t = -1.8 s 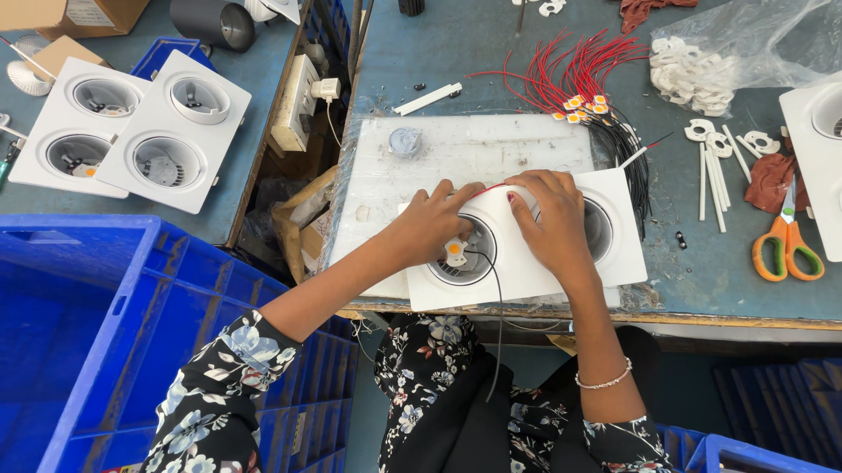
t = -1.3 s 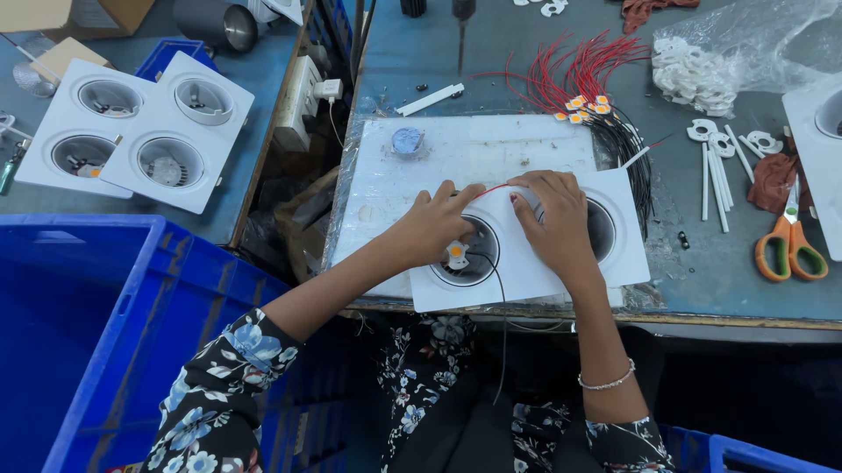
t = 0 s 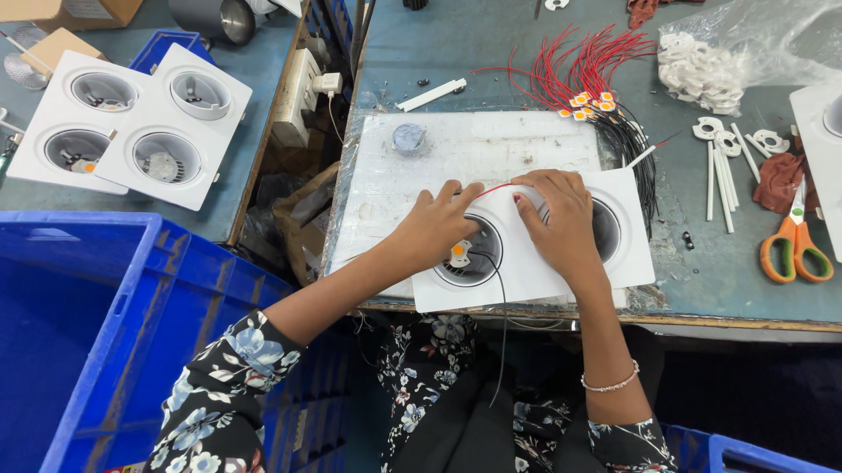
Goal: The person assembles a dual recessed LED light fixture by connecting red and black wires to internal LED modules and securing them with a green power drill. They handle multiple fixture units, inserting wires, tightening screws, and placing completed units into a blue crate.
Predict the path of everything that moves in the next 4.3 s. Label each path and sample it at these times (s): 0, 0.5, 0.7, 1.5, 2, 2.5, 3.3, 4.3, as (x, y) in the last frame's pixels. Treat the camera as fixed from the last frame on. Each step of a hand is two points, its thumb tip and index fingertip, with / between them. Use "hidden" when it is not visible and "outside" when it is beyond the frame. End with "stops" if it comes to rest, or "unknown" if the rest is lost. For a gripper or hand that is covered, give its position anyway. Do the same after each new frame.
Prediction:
white dual recessed light fixture: (530, 242) (530, 242) (531, 242) (520, 245) (522, 243) (531, 246) (535, 241) (545, 218)
green hanging power screwdriver: outside outside outside outside outside outside outside (513, 18)
left hand: (446, 255)/(467, 236) (453, 242)/(462, 237) (450, 253)/(468, 240) (446, 264)/(462, 247) (450, 263)/(462, 246) (456, 257)/(476, 241) (463, 251)/(474, 243) (492, 225)/(493, 223)
right hand: (517, 201)/(516, 184) (516, 200)/(517, 183) (517, 200)/(516, 183) (685, 235)/(686, 227) (574, 91)/(574, 83) (514, 148)/(514, 144) (497, 74)/(498, 76) (512, 76)/(515, 79)

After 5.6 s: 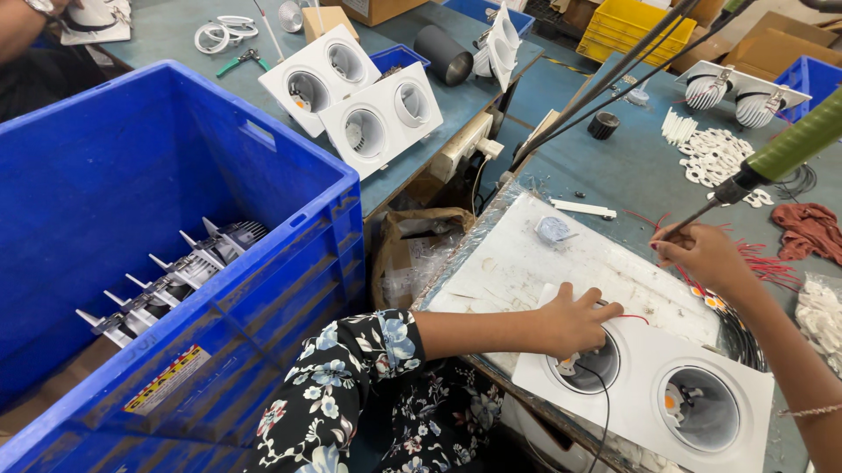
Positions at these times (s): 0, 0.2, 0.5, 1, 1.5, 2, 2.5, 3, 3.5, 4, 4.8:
white dual recessed light fixture: (645, 384) (643, 385) (644, 386) (634, 385) (630, 384) (635, 384) (622, 383) (620, 382) (620, 382) (618, 382) (632, 380)
green hanging power screwdriver: (793, 145) (795, 143) (804, 130) (824, 117) (835, 146) outside (811, 360) (802, 360) (797, 355) (791, 356) outside
left hand: (579, 353)/(583, 351) (582, 354)/(583, 352) (581, 352)/(582, 351) (567, 352)/(571, 348) (559, 349)/(570, 348) (566, 351)/(569, 350) (564, 350)/(568, 354) (564, 348)/(567, 349) (564, 350)/(569, 351) (564, 351)/(567, 351) (623, 333)/(626, 322)
right hand: (657, 246)/(653, 241) (653, 241)/(650, 240) (655, 241)/(652, 236) (656, 253)/(680, 238) outside/(839, 110) outside outside/(724, 370) outside/(712, 373) outside/(704, 365) (818, 451)/(681, 358) outside

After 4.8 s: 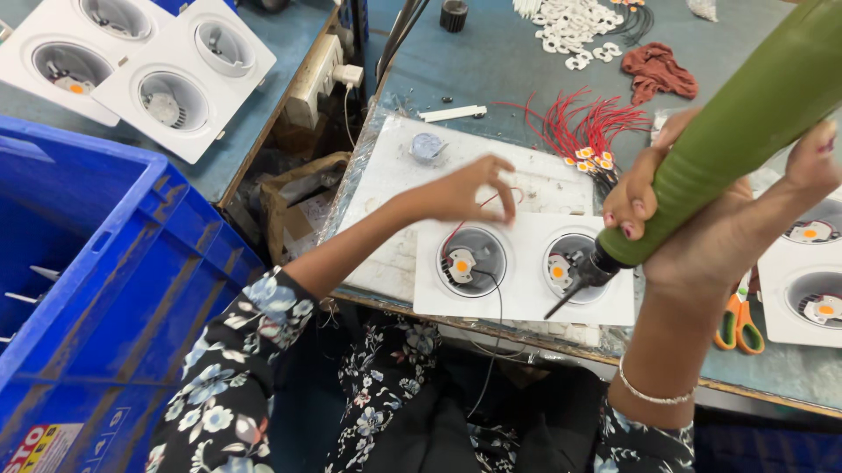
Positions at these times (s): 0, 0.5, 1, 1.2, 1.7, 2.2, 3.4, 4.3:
green hanging power screwdriver: (724, 138) (775, 223) (758, 258) (759, 264) (724, 259) (697, 253) (677, 173) (675, 166)
left hand: (505, 227)/(506, 215) (509, 159)/(500, 150) (547, 158)/(541, 155) (532, 137)/(528, 132) (536, 161)/(523, 159) (542, 154)/(528, 153) (458, 308)/(461, 270) (455, 293)/(455, 256)
right hand: outside/(663, 178) outside/(713, 254) outside/(699, 263) outside/(694, 272) (802, 283)/(671, 261) (768, 273)/(651, 256) (810, 226)/(609, 209) (783, 210)/(606, 195)

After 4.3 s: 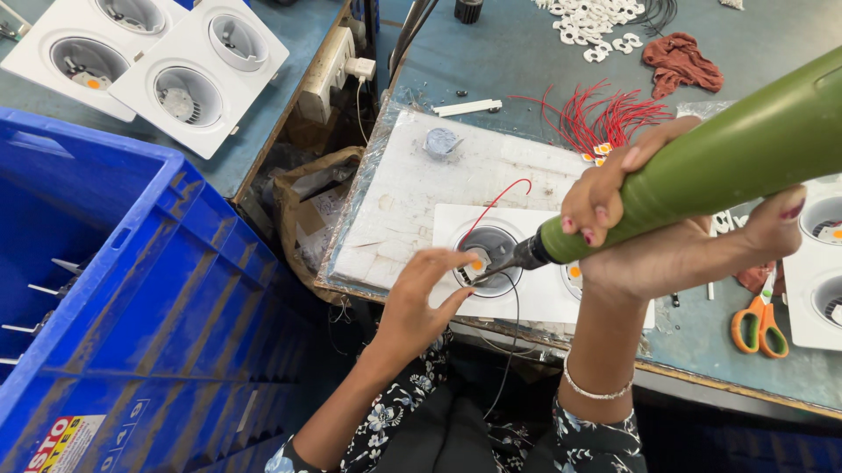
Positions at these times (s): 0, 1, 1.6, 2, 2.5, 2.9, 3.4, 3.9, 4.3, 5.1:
green hanging power screwdriver: (710, 168) (605, 163) (631, 151) (664, 194) (657, 213) (641, 261) (681, 111) outside stops
left hand: (471, 294)/(472, 256) (455, 248)/(463, 239) (457, 250)/(462, 240) (457, 251)/(463, 239) (458, 251)/(463, 238) (460, 255)/(465, 240) (461, 258)/(466, 240) (461, 259)/(464, 243) (461, 264)/(444, 221) (486, 268)/(488, 272)
right hand: (831, 217)/(634, 198) (626, 206)/(552, 181) (646, 199)/(557, 174) (681, 238)/(590, 203) (657, 262)/(579, 224) (554, 238)/(584, 237) (625, 111)/(633, 113) (641, 135)/(666, 112) (592, 236)/(630, 207) (580, 252)/(628, 211)

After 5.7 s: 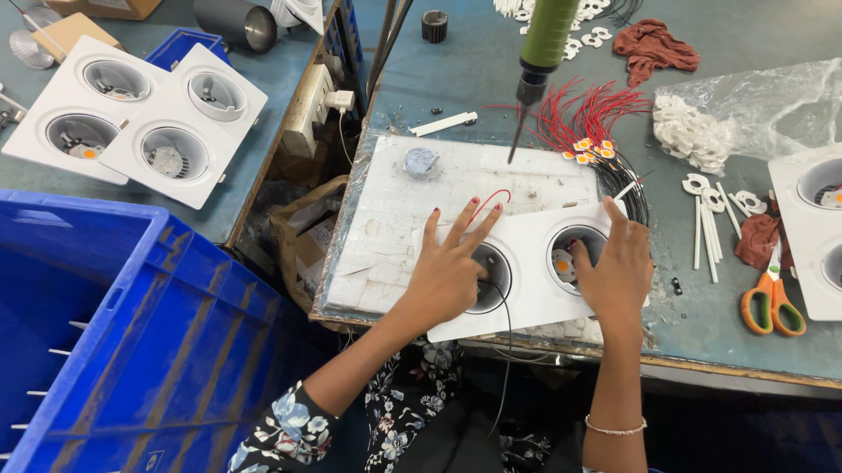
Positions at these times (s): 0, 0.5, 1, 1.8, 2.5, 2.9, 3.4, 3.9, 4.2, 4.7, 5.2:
white dual recessed light fixture: (529, 271) (517, 254) (512, 232) (514, 234) (511, 233) (513, 231) (517, 232) (502, 231) (501, 230) (510, 234) (518, 237)
left hand: (473, 278)/(484, 277) (443, 259)/(412, 224) (470, 272)/(449, 249) (452, 254)/(451, 219) (461, 239)/(461, 214) (464, 239)/(465, 217) (459, 226)/(472, 221) (461, 227)/(474, 228) (469, 235)/(482, 228) (431, 124)/(429, 126) (476, 190)/(471, 163)
right hand: (576, 248)/(611, 204) (593, 217)/(622, 192) (546, 179)/(564, 143) (572, 286)/(563, 275) (494, 262)/(502, 261) (486, 254)/(498, 263) (484, 258)/(496, 266) (476, 265)/(481, 261) (472, 263)/(481, 260) (463, 264)/(485, 269) (468, 258)/(481, 262)

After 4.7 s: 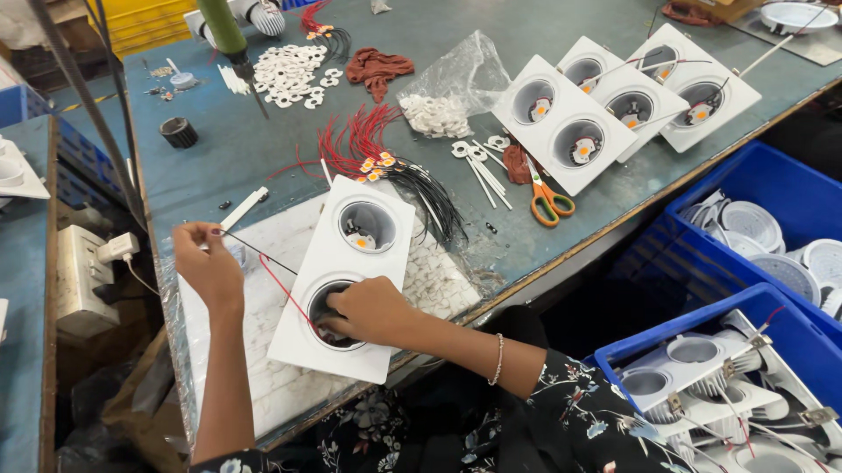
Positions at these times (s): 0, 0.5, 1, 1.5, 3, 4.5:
white dual recessed light fixture: (347, 273) (358, 271) (344, 281) (329, 274) stops
left hand: (212, 226)/(210, 229) (297, 255)/(281, 235) (313, 296)/(316, 291) stops
right hand: (324, 326)/(348, 316) (325, 318)/(342, 312) (384, 280)/(397, 253) (326, 301)/(333, 279) (347, 305)/(345, 301) (345, 313)/(349, 310)

